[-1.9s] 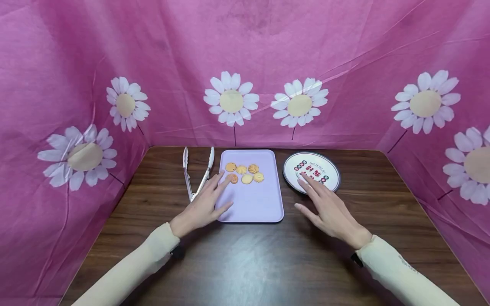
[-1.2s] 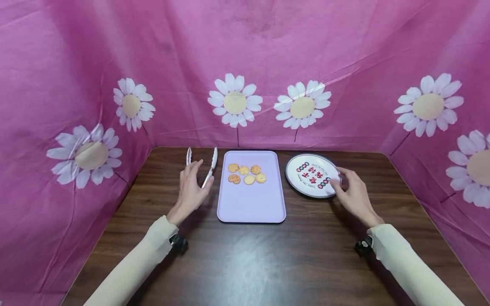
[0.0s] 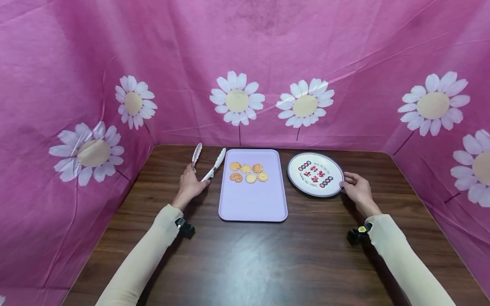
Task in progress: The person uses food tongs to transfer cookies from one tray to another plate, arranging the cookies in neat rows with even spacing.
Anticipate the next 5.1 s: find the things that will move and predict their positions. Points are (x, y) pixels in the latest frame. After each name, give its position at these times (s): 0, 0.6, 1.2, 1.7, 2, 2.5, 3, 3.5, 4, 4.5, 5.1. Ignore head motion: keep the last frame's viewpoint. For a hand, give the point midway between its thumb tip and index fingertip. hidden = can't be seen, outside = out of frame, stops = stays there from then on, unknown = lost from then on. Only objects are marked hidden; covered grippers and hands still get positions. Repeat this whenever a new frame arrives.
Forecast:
white-tipped food tongs: (205, 170) (207, 170) (206, 169) (207, 172) (210, 173) (212, 172) (213, 172) (215, 171) (215, 170) stops
left hand: (203, 174) (206, 171) (208, 173) (210, 172) (215, 174) (213, 178) (215, 177) (215, 176) (218, 176) stops

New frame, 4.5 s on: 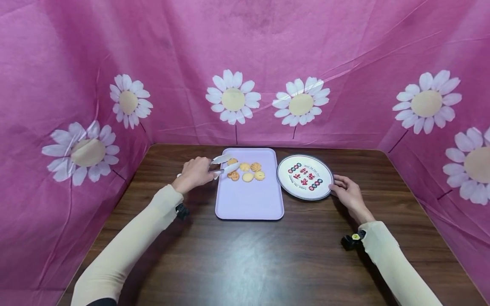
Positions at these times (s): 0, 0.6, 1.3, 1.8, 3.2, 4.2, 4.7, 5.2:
white-tipped food tongs: (213, 168) (215, 169) (232, 165) (262, 165) (296, 172) (271, 168) (240, 166) (219, 172)
round golden cookie: (232, 162) (235, 161) (256, 155) (285, 158) (318, 169) (315, 172) stops
left hand: (216, 174) (216, 175) (239, 167) (267, 169) (302, 177) (277, 169) (246, 166) (223, 175)

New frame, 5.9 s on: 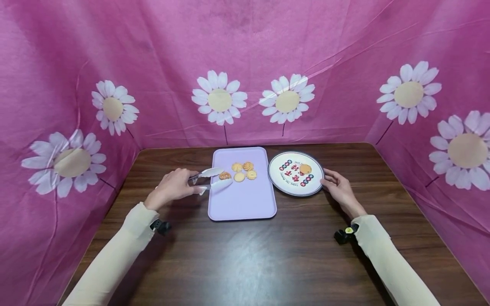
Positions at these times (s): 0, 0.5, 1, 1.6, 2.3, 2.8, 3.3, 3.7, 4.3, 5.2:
white-tipped food tongs: (199, 183) (199, 182) (207, 175) (235, 168) (263, 170) (270, 170) (270, 169) (271, 169) (271, 169) (239, 161)
round brown cookie: (225, 176) (225, 176) (231, 166) (260, 160) (284, 163) (291, 165) stops
left hand: (204, 185) (205, 184) (210, 180) (242, 171) (266, 174) (273, 174) (274, 174) (274, 174) (275, 172) (244, 161)

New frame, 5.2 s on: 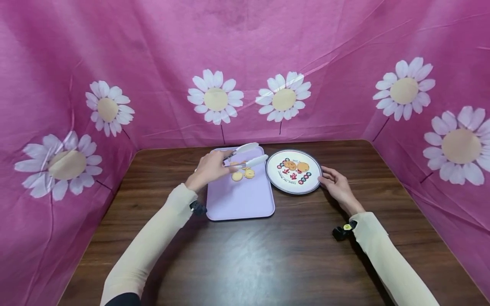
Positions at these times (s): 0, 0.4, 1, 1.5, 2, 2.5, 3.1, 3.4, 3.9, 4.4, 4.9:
white-tipped food tongs: (236, 160) (217, 169) (210, 184) (210, 184) (211, 185) (214, 179) (239, 170) (248, 168) (255, 169) stops
round pale yellow cookie: (237, 176) (237, 176) (237, 176) (237, 175) (237, 175) (240, 169) (264, 161) (272, 161) (275, 163) stops
left hand: (241, 160) (224, 170) (216, 184) (216, 185) (217, 185) (220, 179) (246, 170) (254, 170) (259, 173) stops

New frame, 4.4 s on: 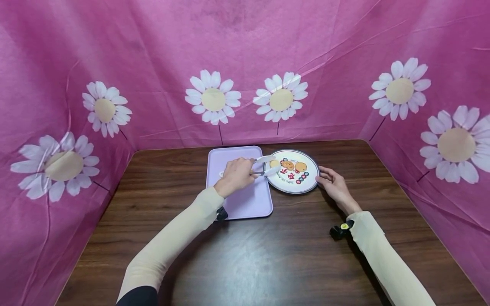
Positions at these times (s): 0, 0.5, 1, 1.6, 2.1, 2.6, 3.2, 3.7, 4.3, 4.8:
white-tipped food tongs: (255, 170) (256, 170) (252, 167) (227, 161) (214, 170) (210, 176) (209, 177) (209, 174) (222, 171) (247, 175)
round golden-yellow cookie: (232, 166) (232, 166) (232, 166) (232, 166) (232, 166) (232, 166) (232, 164) (231, 161) (246, 158) (272, 166)
left hand: (259, 172) (260, 173) (257, 168) (234, 161) (218, 171) (215, 176) (214, 175) (214, 172) (229, 169) (254, 175)

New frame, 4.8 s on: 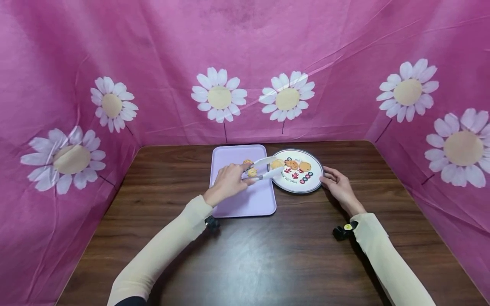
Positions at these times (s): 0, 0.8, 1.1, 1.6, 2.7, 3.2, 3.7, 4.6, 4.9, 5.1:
white-tipped food tongs: (252, 173) (273, 180) (277, 181) (282, 179) (282, 177) (253, 169) (233, 169) (224, 173) stops
round golden-yellow cookie: (276, 165) (296, 174) (300, 177) (304, 176) stops
left hand: (259, 173) (280, 182) (284, 185) (287, 185) (288, 179) (260, 171) (240, 169) (230, 174) stops

